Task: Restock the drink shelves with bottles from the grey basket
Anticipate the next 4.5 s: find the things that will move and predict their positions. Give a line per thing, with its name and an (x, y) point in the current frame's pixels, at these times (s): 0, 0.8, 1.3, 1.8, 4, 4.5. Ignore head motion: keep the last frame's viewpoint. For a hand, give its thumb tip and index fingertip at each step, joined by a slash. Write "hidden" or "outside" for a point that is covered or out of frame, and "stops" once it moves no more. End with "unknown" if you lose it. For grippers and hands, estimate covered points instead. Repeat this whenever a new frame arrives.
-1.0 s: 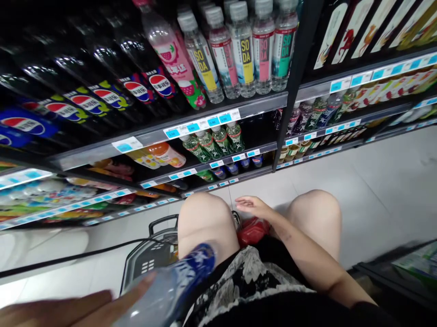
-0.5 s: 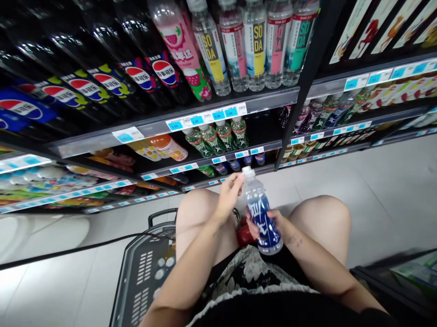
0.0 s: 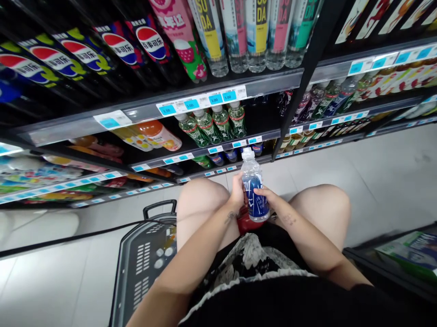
clear bottle with blue label: (254, 188) (254, 189) (251, 188) (253, 189) (264, 168) (267, 115)
left hand: (240, 171)/(261, 181) (251, 178)/(251, 181) (247, 177)/(249, 184) (256, 174)/(255, 184) (277, 179)/(258, 167) (276, 180)/(263, 169)
right hand: (252, 193)/(247, 192) (251, 199)/(248, 191) (249, 198)/(244, 193) (266, 173)/(242, 192) (259, 171)/(258, 162) (259, 121)/(271, 108)

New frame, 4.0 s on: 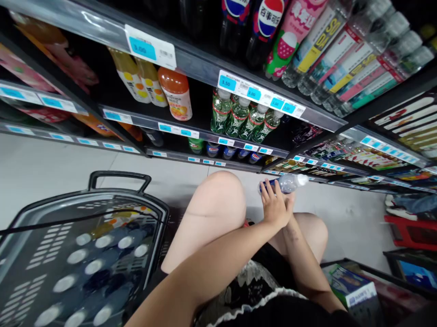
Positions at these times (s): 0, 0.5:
clear bottle with blue label: (283, 184) (291, 138)
right hand: (284, 187)/(277, 177) (283, 139)/(296, 134)

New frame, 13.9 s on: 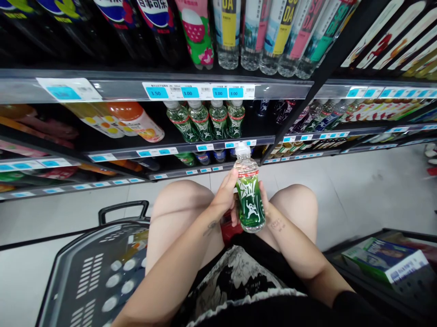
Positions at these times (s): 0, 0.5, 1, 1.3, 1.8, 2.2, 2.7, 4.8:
clear bottle with green label: (249, 191) (250, 190) (250, 190) (250, 190) (246, 192) (162, 159) (140, 130) (159, 127)
right hand: (259, 177)/(233, 204) (257, 176)/(235, 207) (263, 176)/(237, 206) (262, 176)/(239, 206) (258, 179)/(235, 208) (223, 211)/(225, 217) (226, 221)/(228, 219) (225, 224)/(225, 222)

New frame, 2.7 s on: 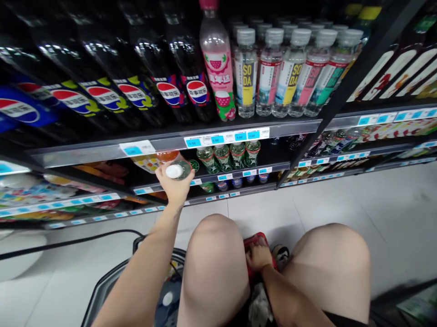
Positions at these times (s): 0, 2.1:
clear bottle with green label: (179, 170) (192, 163)
left hand: (194, 169)/(176, 161) (189, 154)/(180, 155)

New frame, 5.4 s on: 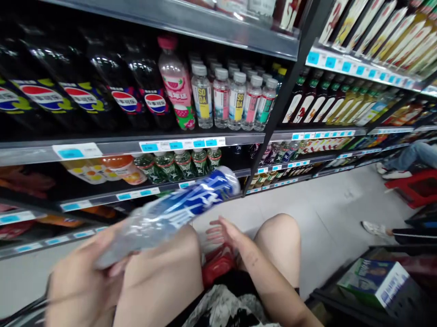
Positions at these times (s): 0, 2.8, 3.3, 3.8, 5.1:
clear bottle with blue label: (174, 213) (211, 214) (221, 219) (216, 222) (216, 221)
right hand: (220, 217)/(210, 227) (219, 215)/(206, 207) unknown

